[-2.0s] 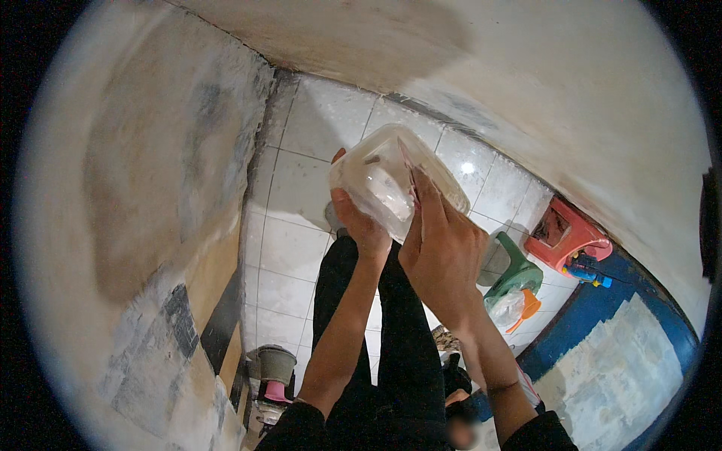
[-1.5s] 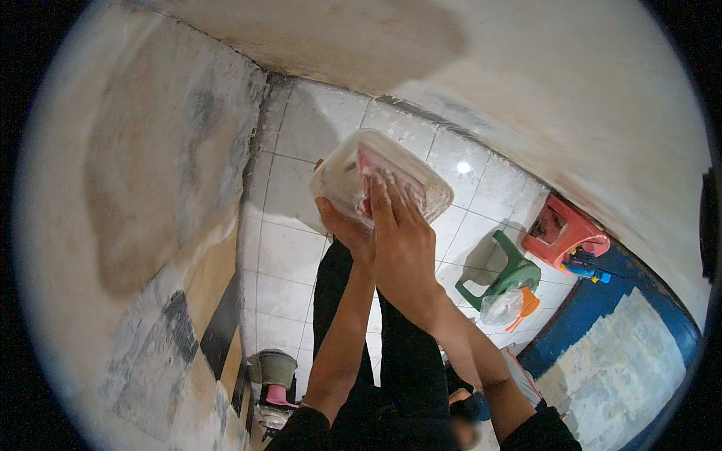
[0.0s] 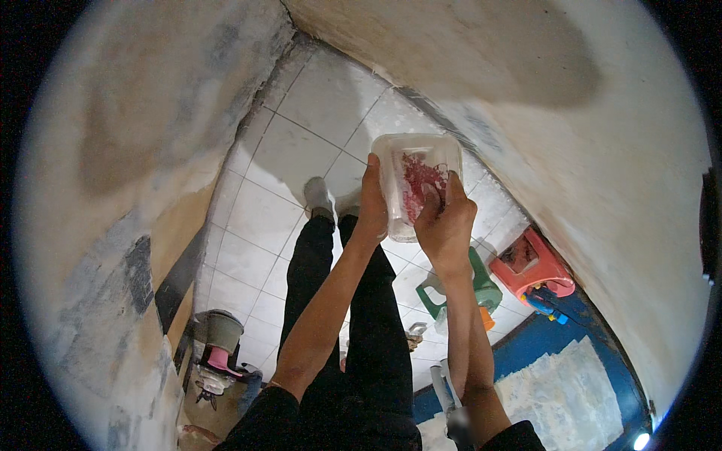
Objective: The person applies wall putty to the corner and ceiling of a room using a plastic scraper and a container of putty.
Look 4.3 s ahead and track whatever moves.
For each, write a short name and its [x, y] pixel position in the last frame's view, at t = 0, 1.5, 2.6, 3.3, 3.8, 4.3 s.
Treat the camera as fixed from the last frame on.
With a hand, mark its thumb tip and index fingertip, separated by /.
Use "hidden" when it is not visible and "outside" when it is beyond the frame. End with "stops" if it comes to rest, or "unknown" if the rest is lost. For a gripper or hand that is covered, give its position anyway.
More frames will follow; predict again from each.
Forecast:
translucent plastic putty container: [417, 183] [305, 164] [281, 194] [312, 206] [310, 203] [283, 169]
red plastic scraper: [424, 184] [389, 158] [384, 57] [376, 49] [378, 56] [379, 67]
left hand: [372, 153]/[408, 150] [257, 154]/[282, 137] [237, 184]/[262, 172] [276, 191]/[297, 185] [275, 192]/[296, 184] [243, 160]/[262, 148]
right hand: [433, 192]/[434, 181] [405, 171]/[399, 154] [387, 55]/[385, 50] [390, 55]/[383, 38] [387, 62]/[383, 56] [382, 65]/[379, 59]

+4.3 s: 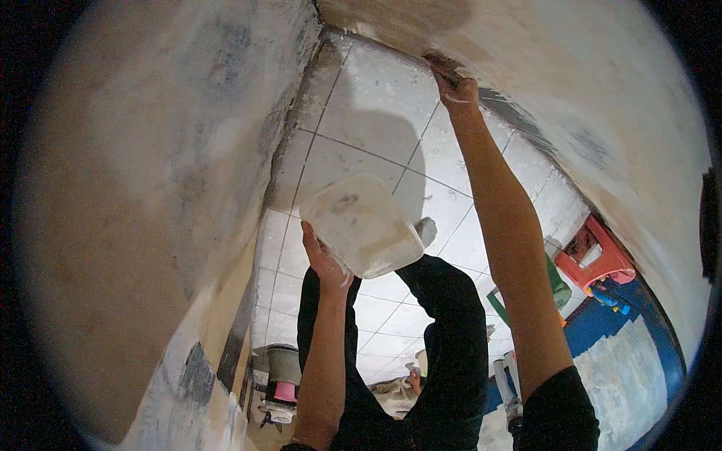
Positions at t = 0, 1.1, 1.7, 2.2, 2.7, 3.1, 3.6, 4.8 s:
translucent plastic putty container: [361, 225] [401, 236] [392, 244] [392, 241] [391, 245] [402, 239] [403, 243] [408, 247]
red plastic scraper: [444, 64] [484, 75] [459, 71] [457, 63] [481, 69] [481, 87] [486, 111] [549, 74]
left hand: [302, 225]/[322, 198] [351, 224]/[373, 207] [343, 234]/[361, 217] [342, 230]/[360, 213] [344, 234]/[361, 218] [354, 227]/[372, 211] [355, 231]/[374, 216] [357, 236]/[378, 220]
right hand: [449, 61]/[441, 52] [507, 79]/[499, 57] [477, 75]/[463, 60] [461, 62]/[456, 49] [500, 70]/[489, 58] [506, 82]/[490, 70] [503, 103]/[490, 89] [572, 98]/[546, 74]

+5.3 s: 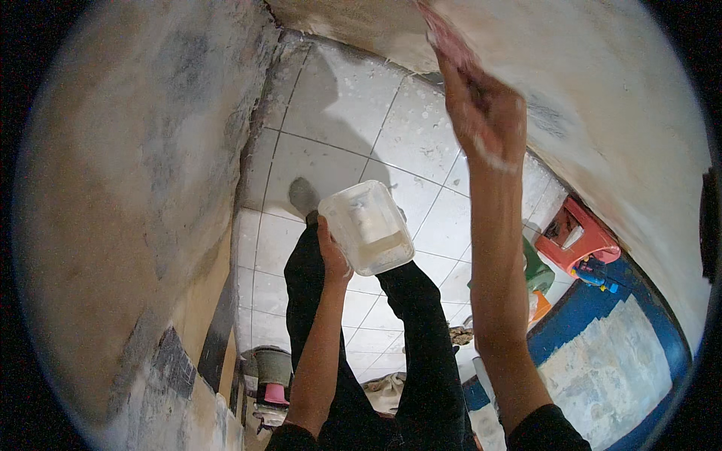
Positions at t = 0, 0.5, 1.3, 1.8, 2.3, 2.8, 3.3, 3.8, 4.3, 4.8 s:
translucent plastic putty container: [367, 228] [369, 227] [373, 231] [379, 232] [393, 238] [492, 233] [525, 245] [527, 260] [522, 260] [457, 218]
red plastic scraper: [447, 38] [474, 72] [452, 111] [470, 109] [502, 142] [538, 256] [547, 259] [527, 260] [509, 265] [550, 218]
left hand: [319, 218]/[342, 205] [322, 216]/[343, 202] [328, 220]/[345, 206] [331, 221]/[349, 207] [344, 223]/[364, 208] [441, 212]/[461, 194] [493, 233]/[500, 202] [512, 231]/[512, 201] [512, 231]/[507, 203] [420, 191]/[430, 172]
right hand: [472, 53]/[453, 36] [502, 89]/[486, 74] [481, 107]/[463, 93] [485, 110]/[474, 94] [520, 170]/[511, 157] [553, 274]/[557, 263] [557, 273]/[561, 259] [540, 264]/[541, 256] [525, 261]/[524, 253] [562, 234]/[554, 222]

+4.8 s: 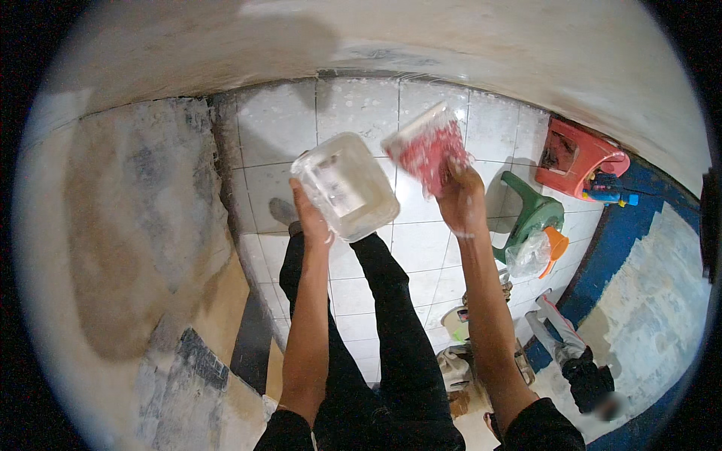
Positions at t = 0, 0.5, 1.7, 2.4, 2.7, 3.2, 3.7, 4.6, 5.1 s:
translucent plastic putty container: [345, 187] [317, 220] [327, 242] [332, 245] [334, 241] [378, 230] [419, 228] [410, 222] [410, 222]
red plastic scraper: [429, 149] [423, 78] [411, 76] [458, 81] [443, 83] [467, 104] [486, 81] [507, 94] [508, 81]
left hand: [291, 182]/[310, 162] [267, 219]/[287, 200] [287, 244]/[302, 228] [283, 249]/[301, 228] [285, 239]/[302, 217] [332, 230]/[349, 210] [379, 224]/[393, 208] [371, 223]/[384, 206] [374, 219]/[387, 203]
right hand: [453, 159]/[440, 151] [433, 69]/[419, 62] [431, 74]/[420, 67] [473, 84]/[453, 71] [466, 67]/[448, 61] [483, 112]/[474, 100] [501, 86]/[494, 75] [514, 101]/[502, 88] [538, 85]/[520, 79]

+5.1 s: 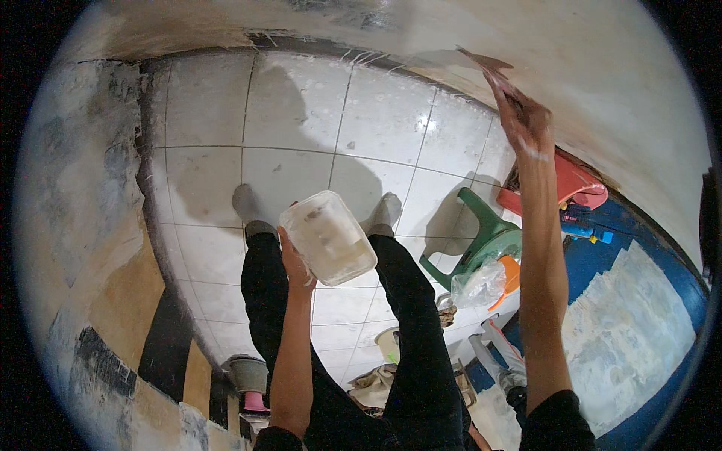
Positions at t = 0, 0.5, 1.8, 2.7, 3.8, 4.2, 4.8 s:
translucent plastic putty container: [327, 238] [335, 226] [326, 232] [343, 230] [342, 231] [331, 234] [343, 232]
red plastic scraper: [489, 70] [444, 64] [459, 102] [480, 79] [544, 84] [486, 116] [499, 122]
left hand: [280, 228]/[301, 209] [281, 218]/[305, 200] [275, 221]/[299, 205] [297, 217]/[319, 204] [295, 217]/[319, 205] [287, 221]/[309, 207] [301, 217]/[324, 205]
right hand: [529, 81]/[505, 70] [459, 58]/[445, 48] [476, 94]/[466, 84] [496, 76]/[483, 62] [568, 96]/[548, 81] [512, 105]/[499, 93] [514, 113]/[502, 102]

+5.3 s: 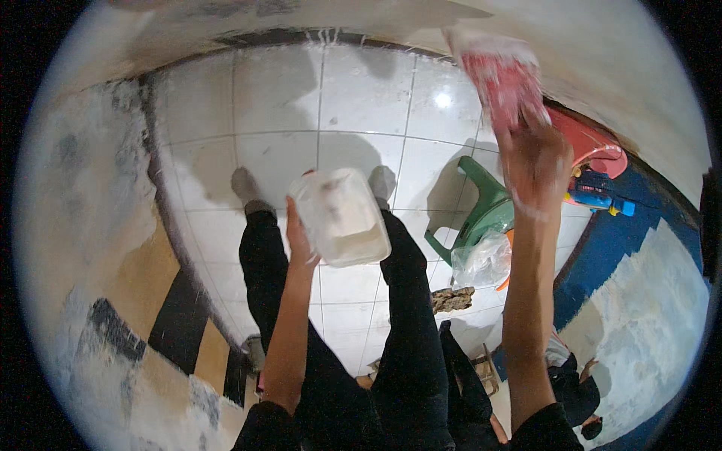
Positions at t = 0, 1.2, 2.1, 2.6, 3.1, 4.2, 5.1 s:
translucent plastic putty container: [340, 216] outside outside outside outside outside outside

